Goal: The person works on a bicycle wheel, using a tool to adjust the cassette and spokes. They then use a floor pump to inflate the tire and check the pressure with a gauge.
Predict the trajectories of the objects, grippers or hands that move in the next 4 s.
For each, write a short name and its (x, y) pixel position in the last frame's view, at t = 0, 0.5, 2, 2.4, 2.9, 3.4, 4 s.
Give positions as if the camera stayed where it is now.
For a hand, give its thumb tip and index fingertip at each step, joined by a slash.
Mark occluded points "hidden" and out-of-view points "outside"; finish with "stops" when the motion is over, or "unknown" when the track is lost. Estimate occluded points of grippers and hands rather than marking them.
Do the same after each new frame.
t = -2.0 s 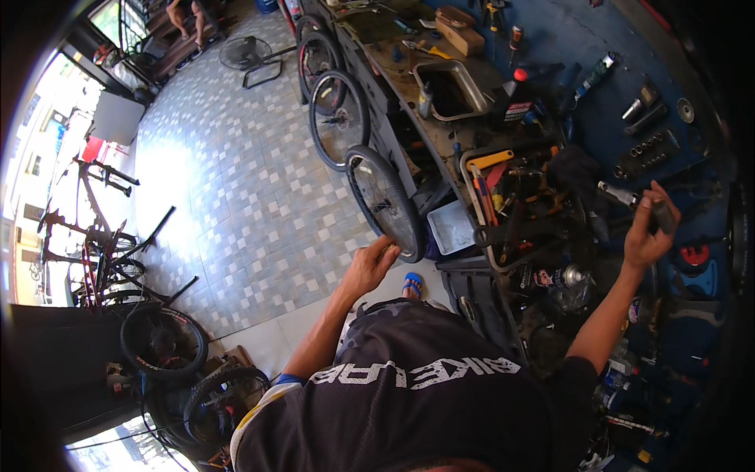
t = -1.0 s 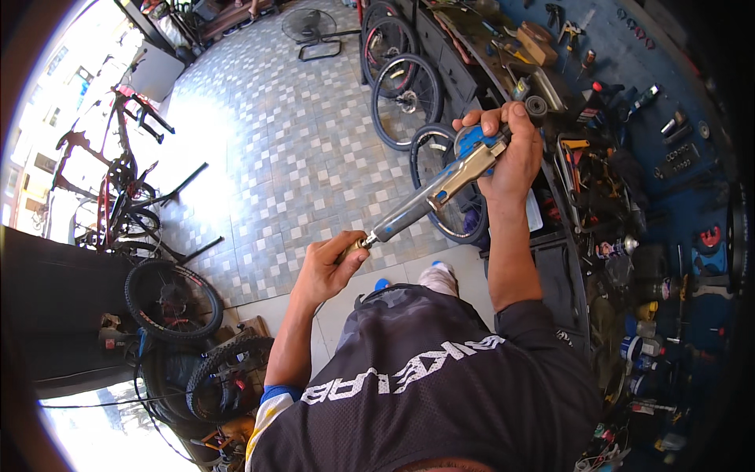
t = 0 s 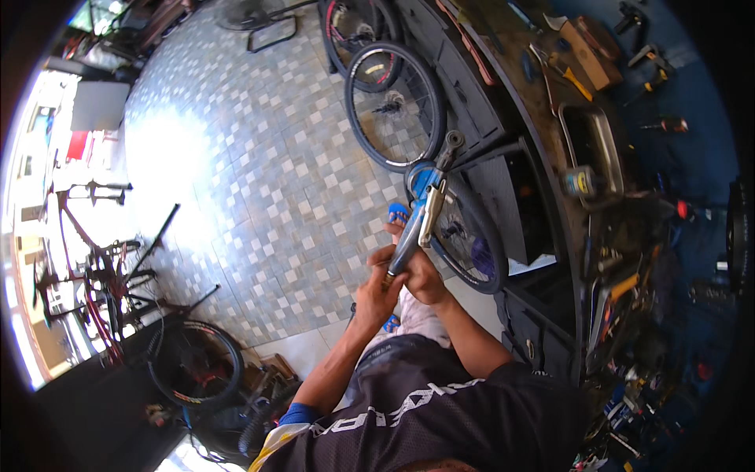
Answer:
tire inflator gun with pressure gauge: (425, 203) (480, 161) (440, 204) (420, 305) (415, 311) (407, 316) (387, 317)
gray air hose with brass coupler: (373, 338) (397, 188) (358, 261) (361, 310) (387, 332) (325, 376) (329, 356)
bicycle wheel with black knobby tire: (395, 106) (395, 106) (316, 230) (320, 268) (343, 284) (349, 293) (354, 296)
left hand: (401, 275)/(388, 264) (417, 97)/(409, 97) (302, 224)/(289, 229) (315, 281)/(290, 278) (336, 301)/(316, 295) (353, 331)/(359, 332) (372, 318)/(376, 315)
right hand: (410, 275)/(387, 232) (452, 165)/(465, 151) (434, 215)/(438, 193) (424, 312)/(420, 299) (428, 317)/(424, 303) (418, 319)/(417, 304) (382, 335)/(393, 318)

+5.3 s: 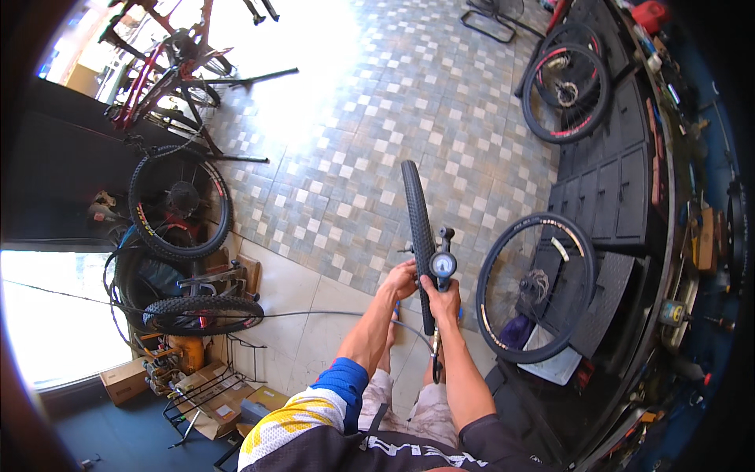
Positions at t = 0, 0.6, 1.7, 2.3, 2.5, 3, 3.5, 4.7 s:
tire inflator gun with pressure gauge: (442, 267) (453, 253) (464, 253) (459, 256) (456, 256) (458, 258) (462, 260) (461, 268)
left hand: (422, 264)/(429, 258) (430, 251)/(436, 248) (437, 251)/(443, 250) (435, 253)/(445, 255) (440, 251)/(448, 256) (437, 251)/(444, 258) (440, 253)/(442, 259) (431, 259)/(433, 261)
right hand: (422, 277)/(442, 283) (431, 264)/(450, 274) (442, 264)/(460, 275) (437, 267)/(458, 273) (434, 268)/(452, 277) (435, 269)/(455, 278) (440, 271)/(458, 279) (438, 279)/(460, 286)

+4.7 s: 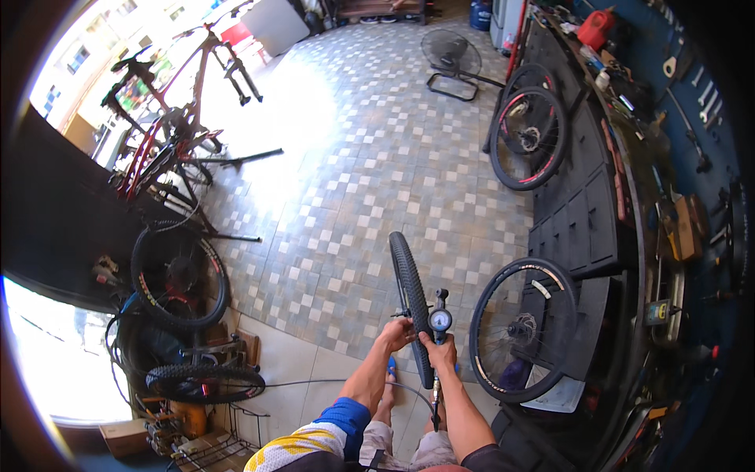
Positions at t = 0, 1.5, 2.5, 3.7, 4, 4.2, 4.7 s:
tire inflator gun with pressure gauge: (440, 321) (376, 331) (372, 316) (375, 317) stops
gray air hose with brass coupler: (324, 380) (352, 371) (341, 367) stops
bicycle wheel with black knobby tire: (409, 309) (393, 298) stops
left hand: (412, 317)/(414, 319) (375, 289)/(353, 288) (368, 274)/(350, 278) (375, 275)/(353, 279) stops
right hand: (419, 334)/(443, 337) (379, 356)/(381, 347) (377, 341)/(377, 332) (382, 342)/(382, 332) stops

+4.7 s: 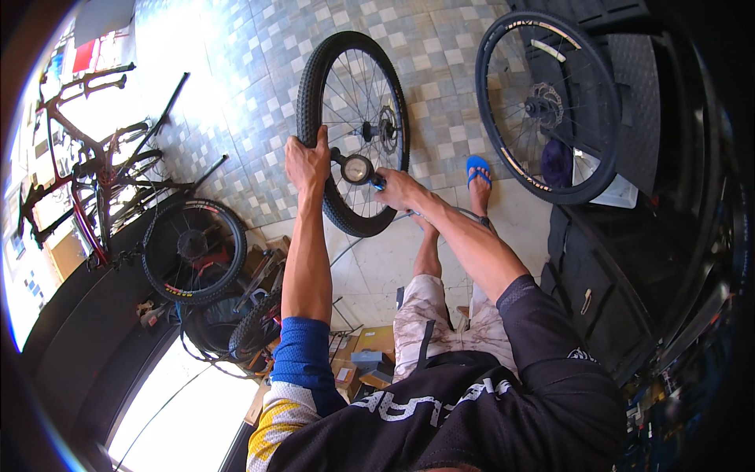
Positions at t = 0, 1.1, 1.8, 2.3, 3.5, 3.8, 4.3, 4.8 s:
left hand: (325, 128)/(303, 147) (333, 120)/(305, 134) (331, 117)/(304, 135) (331, 116)/(305, 131) (309, 129)/(299, 144) (320, 130)/(301, 146) (326, 136)/(302, 144) (331, 133)/(306, 140)

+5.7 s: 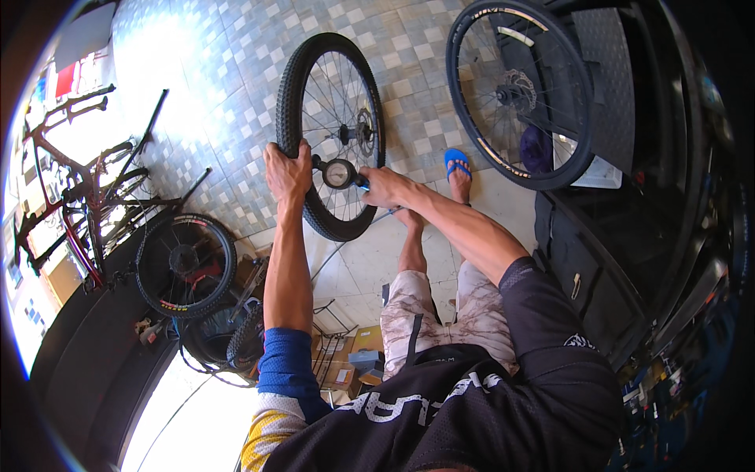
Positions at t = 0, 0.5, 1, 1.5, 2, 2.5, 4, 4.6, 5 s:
tire inflator gun with pressure gauge: (340, 175) (339, 174) (443, 154) (479, 203) (483, 212) (520, 212) (447, 156) (446, 155) (424, 154)
gray air hose with brass coupler: (335, 251) (334, 251) (373, 223) (381, 225) (381, 227) (348, 246) (339, 235) stops
bicycle wheel with black knobby tire: (335, 136) (334, 135) (331, 138) (321, 149) (341, 147) (394, 166) (393, 153) (395, 153) (384, 154)
left hand: (304, 141)/(280, 151) (303, 140)/(279, 149) (294, 148)/(270, 156) (272, 175)/(259, 177) (328, 168)/(305, 171) (446, 214)/(427, 197) (419, 188)/(426, 194) (423, 189)/(426, 194) (412, 191)/(415, 192)
right hand: (367, 192)/(362, 181) (364, 193)/(361, 179) (455, 179)/(453, 158) (489, 226)/(490, 211) (492, 236)/(496, 221) (510, 242)/(517, 229) (427, 178)/(444, 167) (428, 177)/(444, 165) (405, 180)/(426, 162)

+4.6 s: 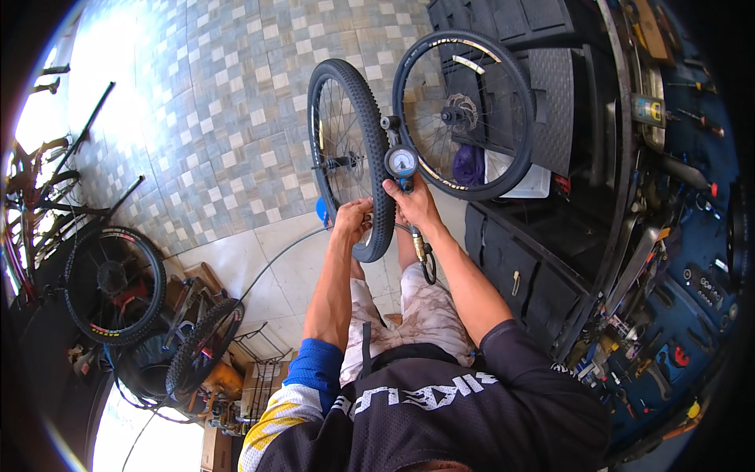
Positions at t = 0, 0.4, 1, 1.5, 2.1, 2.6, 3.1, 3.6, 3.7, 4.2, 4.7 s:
tire inflator gun with pressure gauge: (401, 163) (381, 161) (366, 158) (348, 151) (333, 159) (329, 161) (330, 162) (323, 165) (324, 166) (313, 170) (388, 143)
gray air hose with brass coupler: (297, 241) (293, 243) (284, 246) (275, 258) (268, 264) (267, 265) (268, 266) (263, 269) (261, 271) (264, 279) (289, 250)
bicycle wheel with black knobby tire: (349, 160) (339, 161) (331, 162) (319, 164) (312, 169) (310, 169) (312, 169) (307, 170) (308, 171) (305, 172) (321, 129)
left hand: (372, 197)/(375, 202) (361, 200)/(364, 201) (354, 197)/(356, 196) (343, 192)/(343, 188) (335, 198)/(334, 192) (334, 201)/(334, 196) (333, 200)/(332, 193) (330, 202)/(331, 197) (327, 202)/(329, 197) (318, 205)/(321, 202) (341, 162)/(317, 154)
right hand: (385, 182)/(397, 173) (364, 184)/(380, 170) (350, 183)/(372, 169) (333, 177)/(356, 163) (321, 187)/(347, 169) (317, 189)/(343, 171) (317, 188)/(345, 170) (310, 191)/(339, 171) (311, 193)/(339, 173) (305, 195)/(332, 174) (392, 155)/(402, 143)

